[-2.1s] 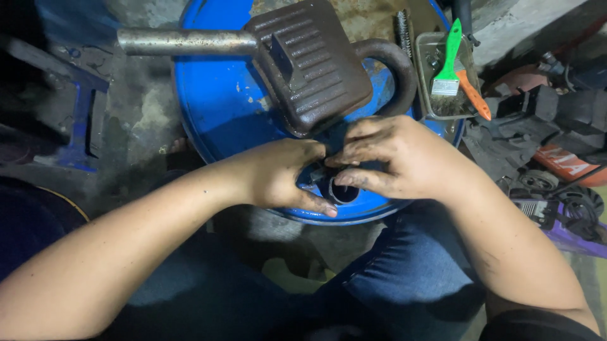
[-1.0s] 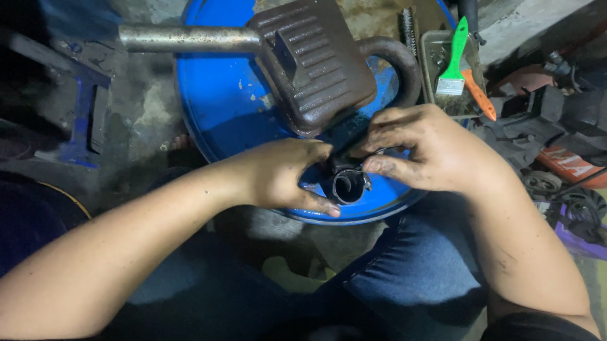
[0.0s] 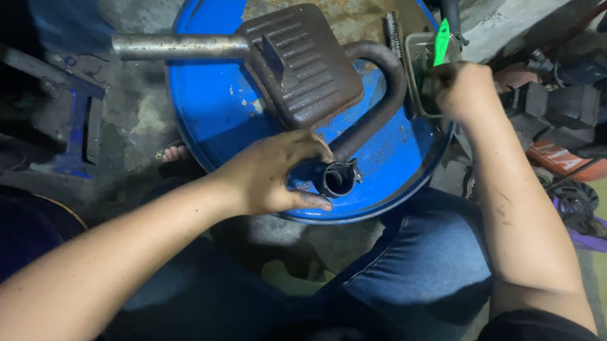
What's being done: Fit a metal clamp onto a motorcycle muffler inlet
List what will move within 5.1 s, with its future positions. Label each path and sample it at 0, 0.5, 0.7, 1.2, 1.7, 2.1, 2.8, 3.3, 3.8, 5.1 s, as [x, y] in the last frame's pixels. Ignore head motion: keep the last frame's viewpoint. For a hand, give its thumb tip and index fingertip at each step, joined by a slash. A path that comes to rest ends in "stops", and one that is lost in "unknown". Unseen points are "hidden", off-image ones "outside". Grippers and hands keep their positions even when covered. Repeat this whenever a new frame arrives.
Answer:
brown motorcycle muffler with curved pipe: [307, 74] [305, 77] [303, 77] [303, 73] [304, 64] [303, 57] stops
small black wire brush: [399, 91] [421, 73] [387, 97] [351, 136] [340, 142] [337, 142] [337, 151] stops
left hand: [327, 210]/[331, 164] [328, 209]/[331, 164] [330, 207]/[327, 164] [338, 193]/[319, 160] [345, 186]/[337, 156] [342, 188]/[319, 166] [345, 199]/[334, 161] stops
right hand: [436, 81]/[431, 74] [446, 89]/[425, 67] [401, 103]/[387, 93] [352, 137]/[353, 130] [340, 147]/[339, 142] [339, 148]/[339, 144] [342, 158]/[343, 153] [343, 154]/[347, 151] [344, 156]/[344, 153] [342, 153]/[341, 152]

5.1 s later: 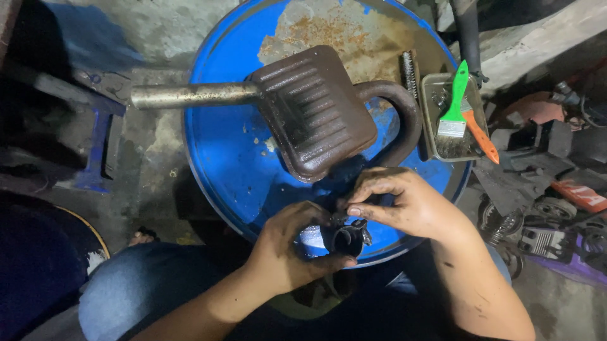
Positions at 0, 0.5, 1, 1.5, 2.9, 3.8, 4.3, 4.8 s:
small black wire brush: [346, 207] [345, 212] [343, 215] [345, 216] [349, 212] [349, 208] [359, 182] [379, 164]
left hand: [352, 264]/[331, 230] [352, 266]/[324, 222] [352, 265]/[326, 213] [350, 266]/[328, 214] [352, 267]/[327, 209] [351, 263]/[341, 224] [347, 257]/[340, 222] [330, 248]/[331, 225]
right hand: [351, 213]/[349, 210] [355, 217]/[344, 210] [356, 218]/[342, 214] [359, 218]/[346, 215] [354, 220]/[347, 213] [355, 212]/[349, 207] [368, 188]/[360, 176] [384, 166]/[384, 162]

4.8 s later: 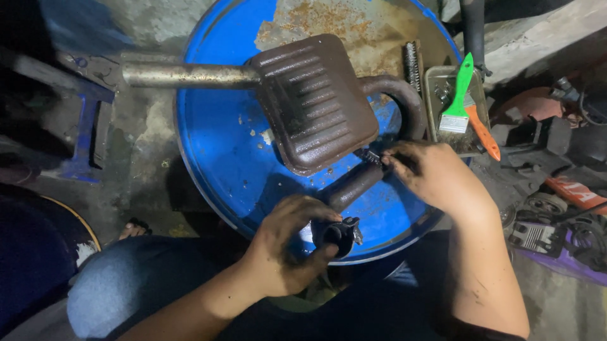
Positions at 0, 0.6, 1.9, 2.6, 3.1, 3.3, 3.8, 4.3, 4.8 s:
brown motorcycle muffler with curved pipe: [319, 106] [320, 106] [338, 122] stops
small black wire brush: [381, 159] [373, 171] hidden [435, 116] [419, 131] [411, 137] [416, 131] [403, 145] [418, 125]
left hand: [334, 247]/[335, 222] [285, 238]/[309, 217] [212, 150]/[162, 104] [232, 156]/[183, 109] [226, 155]/[179, 107] stops
right hand: [387, 161]/[387, 156] [379, 172]/[382, 170] [461, 129]/[453, 114] [444, 124]/[435, 116] [433, 139]/[419, 131] [426, 145]/[413, 136] [430, 140]/[417, 132] [420, 150]/[404, 141] [426, 135]/[417, 123]

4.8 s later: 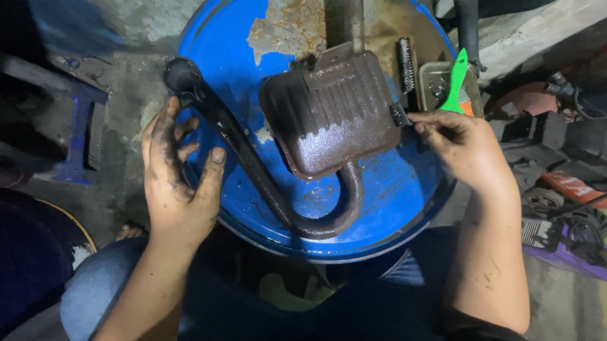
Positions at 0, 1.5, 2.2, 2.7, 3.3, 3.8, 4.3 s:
small black wire brush: [411, 119] [376, 135] [394, 115] [366, 133] [374, 130] [357, 144] [346, 142]
left hand: [217, 151]/[170, 103] [221, 153]/[169, 105] [229, 158]/[168, 109] [329, 242]/[338, 221] [330, 239]/[324, 235] stops
right hand: [419, 129]/[410, 117] [388, 144]/[374, 131] [403, 124]/[395, 114] [374, 144]/[365, 133] [382, 139]/[374, 128] [365, 152]/[355, 140] [357, 154]/[345, 140]

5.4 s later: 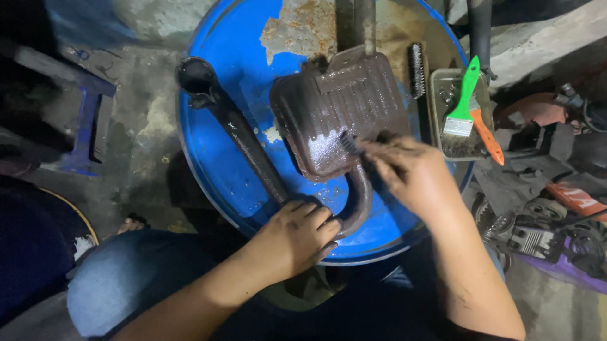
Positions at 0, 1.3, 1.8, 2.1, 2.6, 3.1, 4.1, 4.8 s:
small black wire brush: [360, 148] [315, 178] [313, 179] [309, 177] [316, 179] [321, 181] [313, 179] [305, 178]
right hand: [372, 161]/[362, 144] [337, 199]/[324, 182] [340, 207]/[317, 181] [334, 208]/[313, 180] [343, 213]/[322, 183] [346, 213]/[329, 185] [336, 199]/[319, 188] [330, 202]/[311, 181]

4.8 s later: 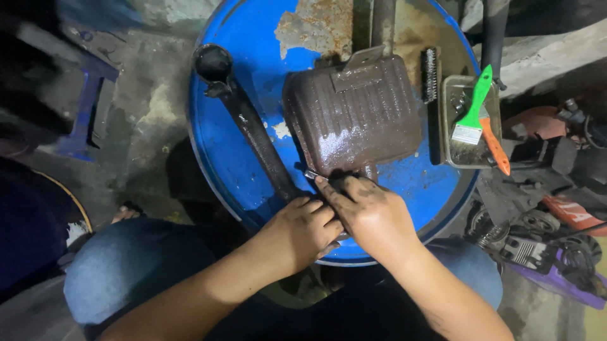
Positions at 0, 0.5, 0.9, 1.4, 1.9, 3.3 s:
small black wire brush: [313, 176] [329, 182] [330, 183] [320, 179] [318, 179] [314, 178]
right hand: [336, 202]/[319, 179] [345, 213]/[335, 187] [350, 212]/[338, 186] [339, 207]/[329, 186] [338, 213]/[325, 184] [338, 205]/[321, 181]

